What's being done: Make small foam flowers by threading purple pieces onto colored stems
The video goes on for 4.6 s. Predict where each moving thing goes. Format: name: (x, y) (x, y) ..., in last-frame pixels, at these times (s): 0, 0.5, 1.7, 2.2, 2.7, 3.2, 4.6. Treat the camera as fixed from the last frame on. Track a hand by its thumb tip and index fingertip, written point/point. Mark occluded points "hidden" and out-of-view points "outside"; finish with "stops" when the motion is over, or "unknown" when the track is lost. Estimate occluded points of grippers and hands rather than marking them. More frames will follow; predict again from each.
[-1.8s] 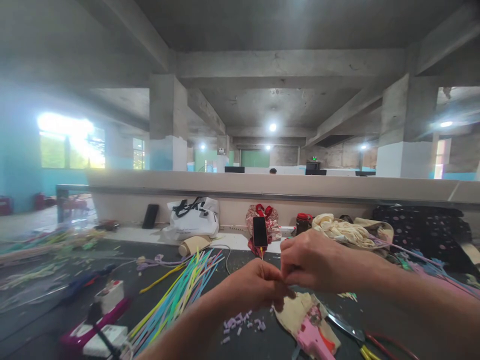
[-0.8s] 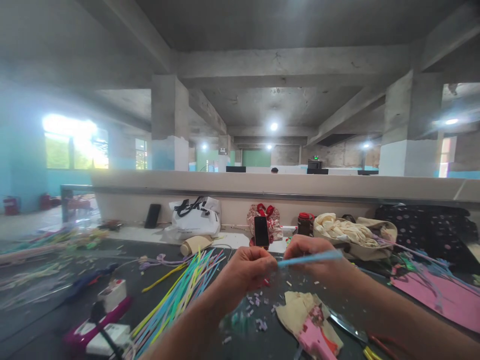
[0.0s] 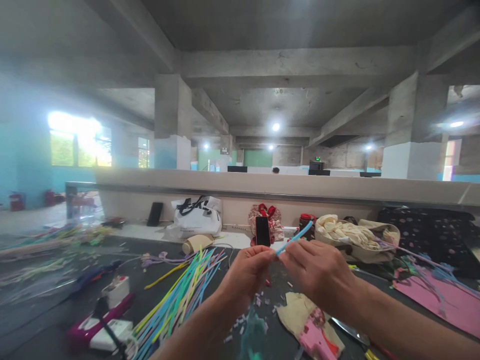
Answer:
blue pipe-cleaner stem with purple flowers: (271, 260) (278, 279) (270, 265) (284, 272) (282, 265) (289, 274) (276, 262)
left hand: (277, 251)/(276, 262) (279, 277)/(279, 286) (278, 257)/(279, 265) (287, 273)/(280, 287) (283, 260)/(289, 267) (291, 271)/(294, 284) (281, 257)/(282, 261)
right hand: (287, 260)/(285, 265) (289, 274)/(288, 275) (284, 261)/(282, 262) (293, 270)/(287, 266) (296, 235)/(293, 239) (298, 235)/(300, 242) (297, 247)/(288, 255)

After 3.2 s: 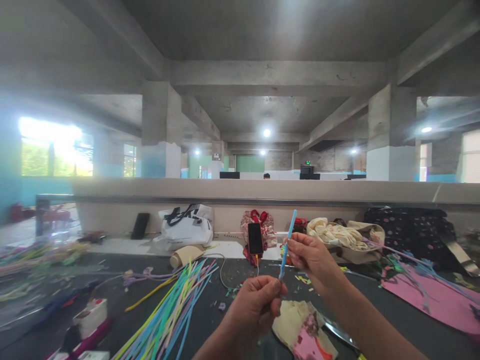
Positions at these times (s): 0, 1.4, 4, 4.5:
blue pipe-cleaner stem with purple flowers: (280, 283) (266, 271) (273, 313) (238, 274)
left hand: (281, 279)/(285, 293) (271, 265)/(273, 270) (272, 319)/(279, 308) (242, 280)/(242, 277)
right hand: (287, 242)/(290, 249) (287, 254)/(279, 262) (267, 271)/(265, 281) (282, 269)/(281, 281)

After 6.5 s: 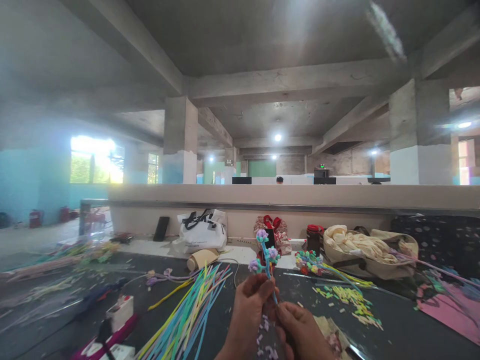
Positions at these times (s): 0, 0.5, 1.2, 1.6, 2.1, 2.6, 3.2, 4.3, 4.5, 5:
blue pipe-cleaner stem with purple flowers: (268, 268) (271, 275) (278, 278) (282, 278) (286, 280) (283, 273) (285, 279) (282, 280) stops
left hand: (274, 280)/(272, 284) (277, 287)/(278, 299) (290, 294)/(290, 311) (290, 293)/(293, 292) (294, 296)/(296, 296) (288, 288)/(290, 299) (294, 293)/(295, 301) (283, 291)/(282, 294) (283, 291)/(284, 288) (283, 293)/(283, 289)
right hand: (278, 306)/(277, 327) (280, 307)/(277, 314) (284, 278)/(281, 287) (287, 278)/(282, 276) (290, 278)/(289, 277) (287, 283)/(284, 278) (285, 277)/(281, 279) (282, 285)/(276, 286) (282, 285)/(275, 285) (285, 284)/(278, 282)

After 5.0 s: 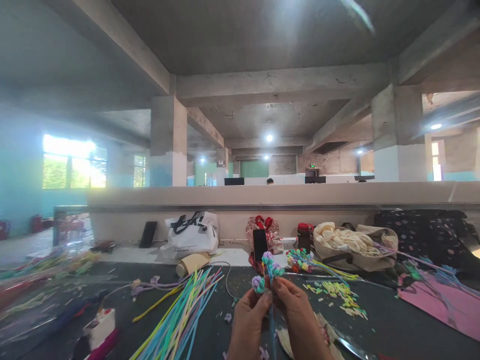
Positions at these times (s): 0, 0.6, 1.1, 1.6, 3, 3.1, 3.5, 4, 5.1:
blue pipe-cleaner stem with purple flowers: (269, 281) (272, 283) (269, 281) (268, 282) (243, 306) (244, 305) (246, 305) (248, 296) (260, 278)
left hand: (272, 293)/(272, 288) (273, 292)/(273, 281) (271, 292)/(270, 284) (273, 293)/(272, 292) (255, 313)/(250, 310) (258, 312)/(253, 310) (257, 312)/(258, 317) (257, 304)/(258, 309) (269, 294)/(271, 291)
right hand: (274, 284)/(267, 281) (275, 281)/(269, 279) (272, 282)/(271, 276) (273, 282)/(271, 275) (255, 323)/(250, 326) (257, 324)/(253, 330) (261, 324)/(258, 335) (263, 312)/(259, 318) (273, 306)/(264, 305)

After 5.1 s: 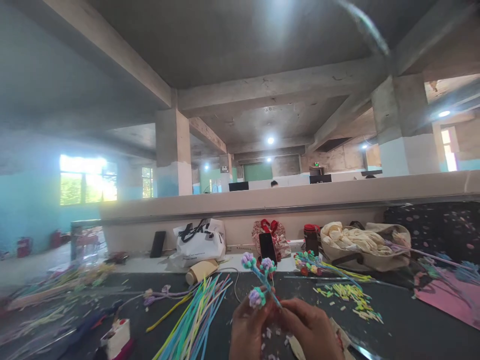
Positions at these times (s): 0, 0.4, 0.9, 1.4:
blue pipe-cleaner stem with purple flowers: (265, 283) (267, 280) (277, 280) (287, 283)
left hand: (274, 299)/(276, 296) (281, 296)/(283, 302) (280, 280)/(280, 280) (292, 281)/(292, 284)
right hand: (279, 311)/(270, 310) (284, 310)/(280, 327) unknown

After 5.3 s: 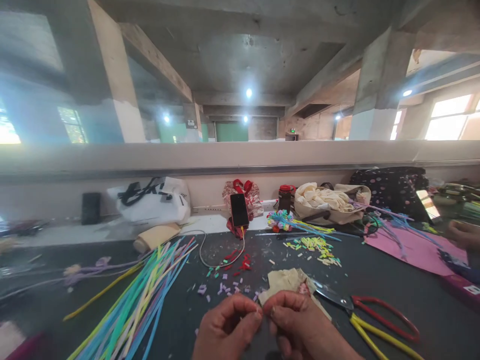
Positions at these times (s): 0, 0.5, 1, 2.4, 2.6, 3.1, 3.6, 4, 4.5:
pink hot glue gun: (304, 291) (304, 291) (304, 291) (304, 291) (310, 332) (282, 323) (281, 310) (279, 312) (283, 290)
small purple pieces: (229, 288) (229, 288) (229, 288) (229, 288) (229, 288) (229, 288) (229, 288) (229, 288) (213, 315)
left hand: (260, 314)/(258, 321) (260, 354)/(263, 353) (251, 325)/(252, 333) (244, 319)/(244, 331) (245, 314)/(247, 335) (242, 315)/(245, 335) (212, 315)/(217, 327) outside/(199, 350) (203, 325)/(213, 321)
right hand: (270, 309)/(266, 312) (258, 340)/(261, 354) (255, 322)/(254, 335) (326, 324)/(328, 332) (327, 359)/(328, 347) (300, 341)/(298, 341) (295, 325)/(293, 323) (285, 327)/(283, 321) (236, 314)/(229, 316)

